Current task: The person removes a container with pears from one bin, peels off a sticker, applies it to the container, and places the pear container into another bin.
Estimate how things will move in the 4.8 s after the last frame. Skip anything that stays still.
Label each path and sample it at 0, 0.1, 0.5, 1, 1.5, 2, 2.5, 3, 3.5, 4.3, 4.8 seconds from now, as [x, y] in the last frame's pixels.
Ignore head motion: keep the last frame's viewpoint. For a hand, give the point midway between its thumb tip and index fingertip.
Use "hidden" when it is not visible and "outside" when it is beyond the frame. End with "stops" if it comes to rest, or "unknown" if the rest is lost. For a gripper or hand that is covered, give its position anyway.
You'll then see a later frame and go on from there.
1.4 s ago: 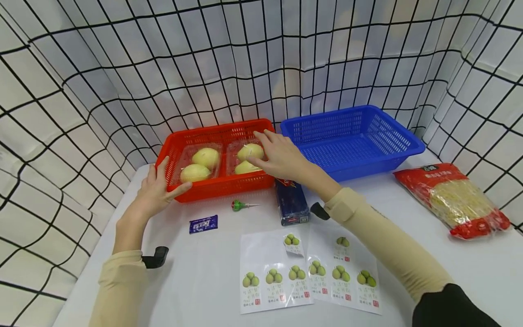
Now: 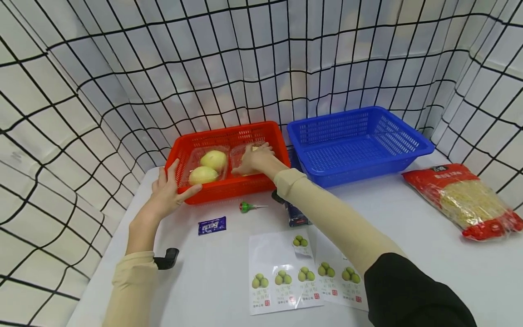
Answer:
clear plastic container of two pears: [248, 158] [247, 158] [247, 158] [247, 158] [249, 160] [247, 149] [244, 149] [262, 193] [286, 277] [290, 283] [292, 283]
left hand: [180, 172] [181, 172] [181, 172] [181, 173] [180, 173] [180, 172] [181, 172] [181, 172] [180, 172] [181, 171] [191, 158]
right hand: [233, 157] [232, 158] [229, 157] [231, 156] [229, 147] [226, 129] [227, 135] [251, 194] [280, 279] [281, 289] [282, 272]

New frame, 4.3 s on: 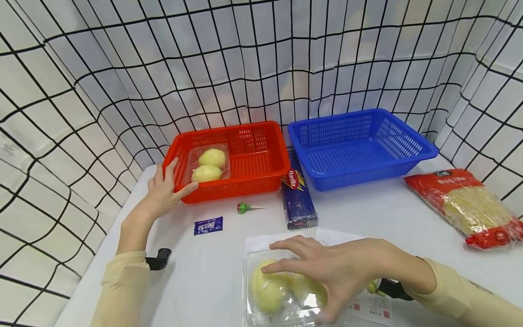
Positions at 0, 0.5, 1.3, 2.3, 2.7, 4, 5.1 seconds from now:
white pear label sticker: [299, 246] [299, 246] [299, 246] [299, 246] [299, 246] [303, 239] [310, 235]
left hand: [179, 170] [189, 156] [265, 262] stops
right hand: [279, 294] [279, 276] [280, 238] [284, 242] [287, 237] [290, 243] [297, 240]

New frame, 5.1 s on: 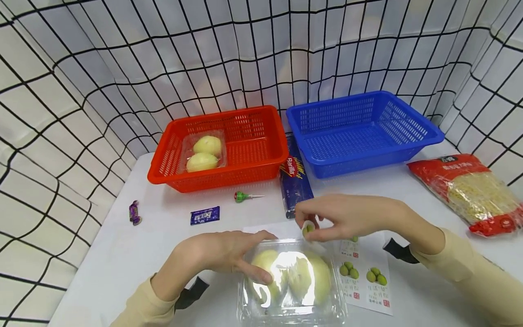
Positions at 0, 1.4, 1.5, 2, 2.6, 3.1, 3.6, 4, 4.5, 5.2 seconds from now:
clear plastic container of two pears: [291, 280] [295, 278] [296, 278] [294, 279] [287, 280] [293, 286] [314, 273] [350, 171] [344, 120] [333, 136]
white pear label sticker: [309, 230] [318, 265] [318, 270] [320, 273] hidden hidden hidden [372, 175] hidden hidden
left hand: [265, 258] [264, 257] [265, 256] [265, 257] [264, 256] [259, 244] [256, 244] [264, 260] stops
right hand: [295, 233] [299, 251] [303, 260] [299, 280] [267, 277] [272, 286] [300, 266] [334, 169] [322, 103] [312, 106]

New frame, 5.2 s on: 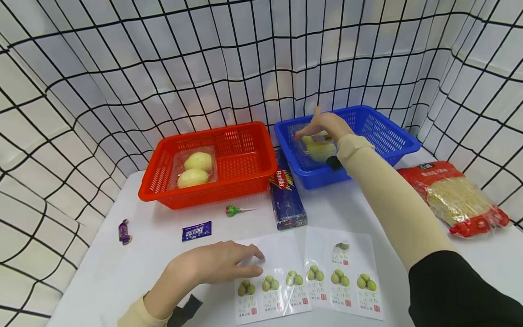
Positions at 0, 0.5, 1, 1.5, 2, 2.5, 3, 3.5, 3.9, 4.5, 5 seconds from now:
clear plastic container of two pears: [195, 169] [195, 169] [195, 169] [195, 169] [195, 169] [195, 169] [195, 170] [197, 168] [215, 166] stops
left hand: [252, 270] [252, 271] [251, 273] [250, 248] [167, 173] [152, 177] stops
right hand: [297, 120] [293, 133] [296, 142] [287, 124] [263, 132] [221, 144] [178, 163] [191, 169] [206, 157] [198, 161] [199, 157]

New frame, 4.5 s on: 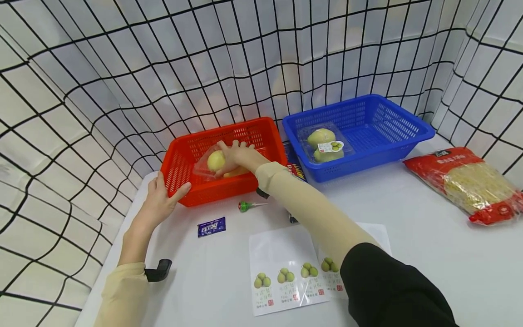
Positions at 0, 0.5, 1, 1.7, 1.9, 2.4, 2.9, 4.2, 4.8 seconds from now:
clear plastic container of two pears: [224, 163] [227, 161] [222, 138] [258, 187] [276, 222] [292, 257] [293, 259] [304, 257] [306, 257]
left hand: [166, 177] [166, 177] [165, 177] [163, 177] [164, 176] [164, 176] [164, 177] [271, 252] [273, 251]
right hand: [208, 159] [209, 155] [211, 133] [254, 182] [273, 217] [285, 253] [286, 257] [333, 226] [343, 238]

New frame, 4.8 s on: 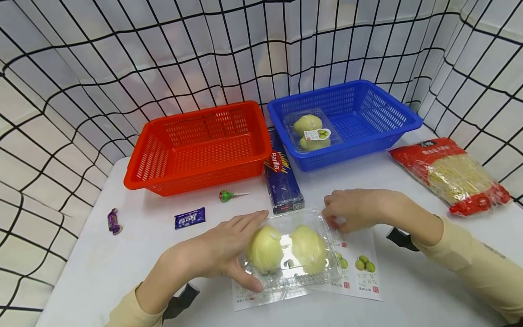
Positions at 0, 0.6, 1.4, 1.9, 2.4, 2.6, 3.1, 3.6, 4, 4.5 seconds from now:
white pear label sticker: [339, 234] [347, 231] [316, 219] [293, 245] [288, 250] [289, 248] [291, 245] [289, 249] [290, 246] [290, 255]
right hand: [328, 232] [341, 223] [303, 218] [283, 242] [278, 244] [278, 236] [282, 218] [281, 246] [269, 248] [264, 257]

